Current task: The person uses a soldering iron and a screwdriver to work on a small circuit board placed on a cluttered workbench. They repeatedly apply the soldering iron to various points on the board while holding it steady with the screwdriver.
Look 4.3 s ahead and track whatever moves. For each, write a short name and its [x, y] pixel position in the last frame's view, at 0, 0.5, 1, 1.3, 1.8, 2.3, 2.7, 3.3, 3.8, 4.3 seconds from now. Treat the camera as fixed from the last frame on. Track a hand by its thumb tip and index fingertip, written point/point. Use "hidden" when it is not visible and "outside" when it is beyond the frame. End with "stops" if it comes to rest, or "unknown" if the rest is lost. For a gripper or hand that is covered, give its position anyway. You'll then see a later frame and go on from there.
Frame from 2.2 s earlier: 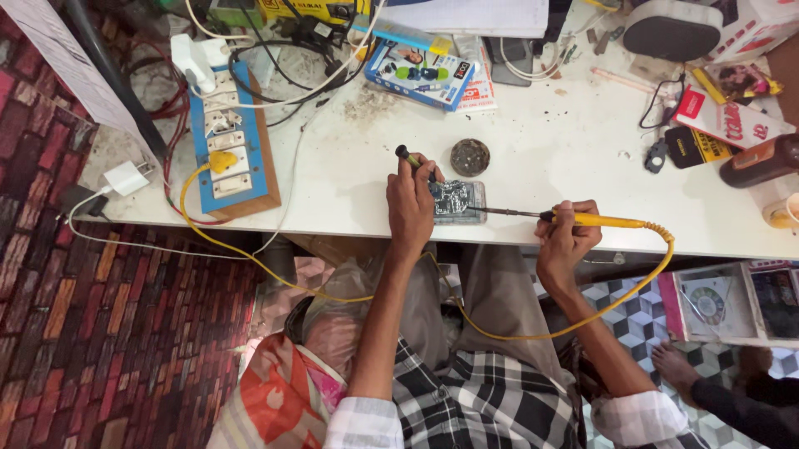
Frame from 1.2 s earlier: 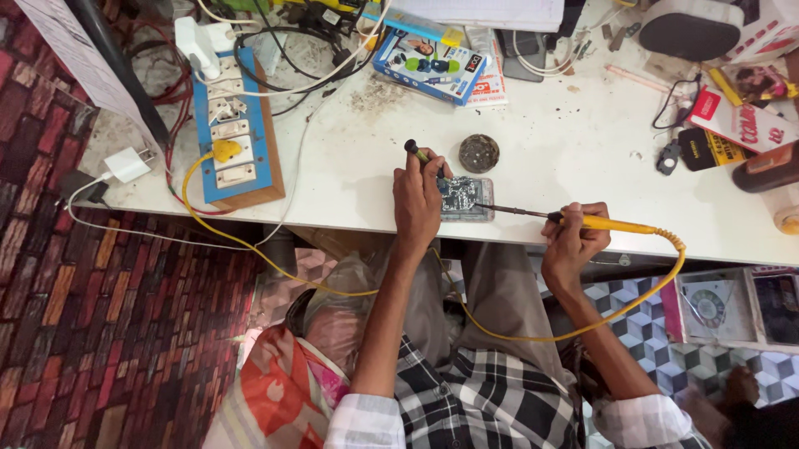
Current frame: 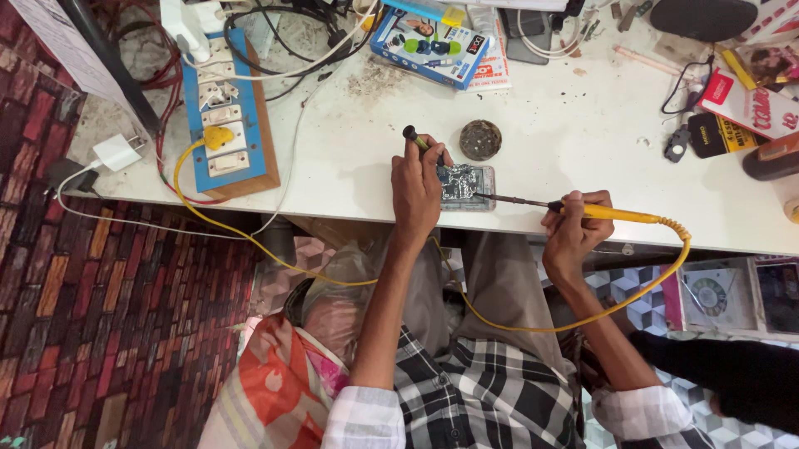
yellow soldering iron: [573, 207] [578, 206] [573, 208] [574, 206] [573, 208] [574, 202] [576, 199] [573, 206] [628, 203] outside
left hand: [437, 146]/[438, 147] [437, 145]/[438, 146] [437, 145]/[439, 145] [437, 146]/[438, 147] [436, 145]/[438, 144] [434, 148]/[436, 150] [434, 155]/[437, 157] [436, 162]/[444, 163] [429, 163]/[435, 166] [432, 157]/[435, 162]
right hand: [577, 193]/[573, 206] [583, 192]/[581, 205] [578, 193]/[575, 205] [580, 192]/[577, 204] [577, 190]/[573, 202] [576, 186]/[572, 198] [576, 189]/[569, 195] [571, 197]/[566, 201] [631, 205]/[631, 194] outside

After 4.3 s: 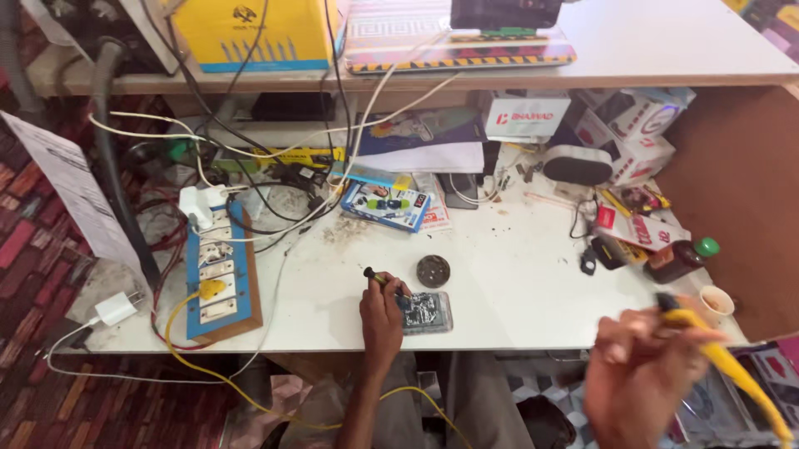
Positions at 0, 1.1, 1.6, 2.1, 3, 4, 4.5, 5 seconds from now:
yellow soldering iron: [684, 322] [521, 311] [511, 312] [510, 311] [492, 272] [469, 265] [469, 251] [476, 254]
small round flux tin: [432, 271] [432, 271] [432, 271] [432, 271] [432, 271] [434, 270] [411, 267] [443, 267]
right hand: [704, 334]/[668, 312] [523, 305]/[518, 316] [513, 298]/[511, 312] [507, 299]/[507, 312] [486, 261]/[485, 269] [457, 258]/[468, 268] [458, 242]/[465, 254] [464, 247]/[474, 259]

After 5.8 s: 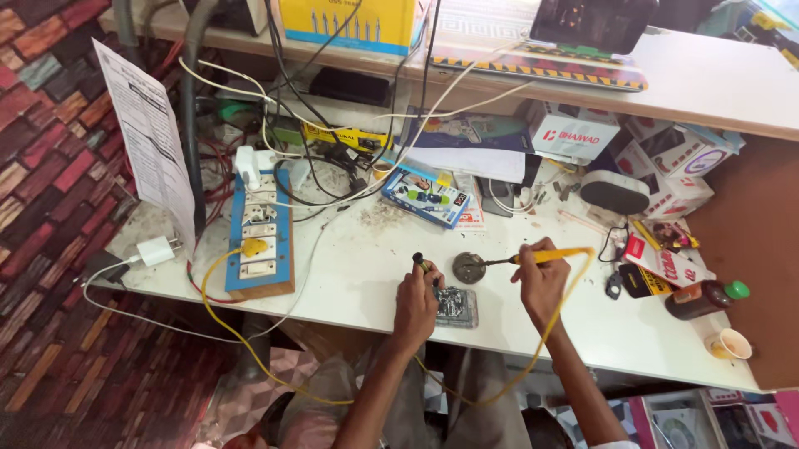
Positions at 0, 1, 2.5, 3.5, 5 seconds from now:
yellow soldering iron: [527, 258] [553, 283] [561, 328] [554, 333] [553, 311]
green and black screwdriver: [426, 267] [425, 270] [439, 286] [440, 294] [434, 284]
left hand: [432, 270]/[434, 273] [430, 273]/[434, 274] [442, 295]/[449, 295] [445, 294]/[450, 299] [435, 295]/[441, 296]
right hand: [522, 244]/[520, 256] [557, 285]/[549, 273] [576, 320]/[555, 321] [556, 320]/[551, 334] [554, 303]/[543, 313]

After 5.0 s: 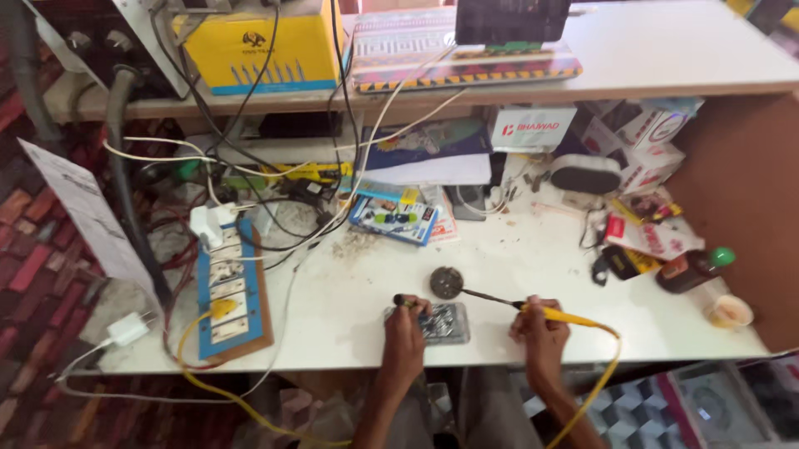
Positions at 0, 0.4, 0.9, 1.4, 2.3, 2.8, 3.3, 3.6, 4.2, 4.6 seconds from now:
yellow soldering iron: [534, 309] [501, 275] [501, 266] [510, 262] [527, 286] [524, 301] [536, 324] [540, 326] [536, 323] [534, 320]
right hand: [533, 302]/[526, 313] [494, 267]/[495, 280] [485, 261]/[495, 274] [501, 251]/[509, 265] [521, 272]/[516, 286] [525, 303]/[523, 293] [537, 312]/[526, 318] stops

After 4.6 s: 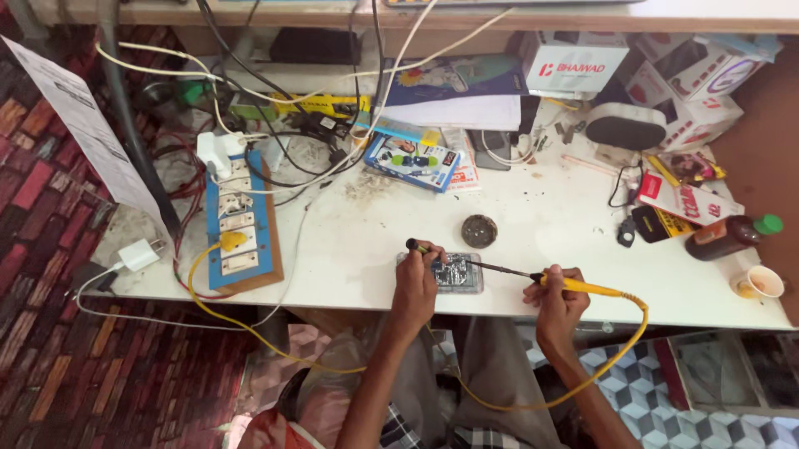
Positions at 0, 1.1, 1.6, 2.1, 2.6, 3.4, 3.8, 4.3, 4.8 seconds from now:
yellow soldering iron: [553, 281] [549, 279] [546, 278] [548, 276] [547, 277] [546, 280] [549, 279] [698, 283] [614, 295]
right hand: [554, 268]/[545, 276] [552, 265]/[541, 275] [548, 267]/[539, 275] [548, 265]/[538, 274] [548, 266]/[539, 274] [543, 266]/[539, 274] [545, 266]/[539, 275] [709, 291]/[693, 279] [624, 288]/[612, 290]

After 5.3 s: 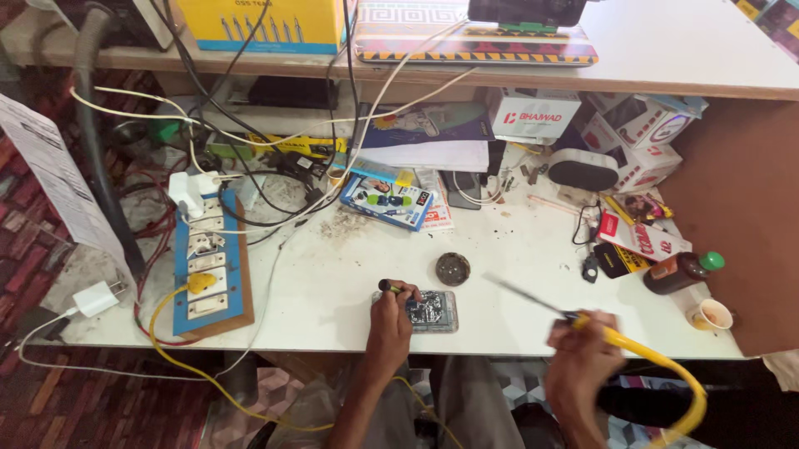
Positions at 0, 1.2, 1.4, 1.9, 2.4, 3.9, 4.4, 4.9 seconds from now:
yellow soldering iron: [589, 324] [516, 321] [511, 320] [511, 321] [512, 322] [514, 323] [515, 284] [509, 264]
small round flux tin: [452, 268] [452, 268] [452, 268] [452, 268] [452, 268] [452, 268] [452, 268] [467, 282]
right hand: [600, 311]/[584, 316] [513, 306]/[509, 321] [513, 304]/[507, 316] [511, 308]/[504, 319] [511, 308]/[507, 322] [514, 308]/[510, 322] [512, 271]/[509, 280] [500, 252]/[511, 265]

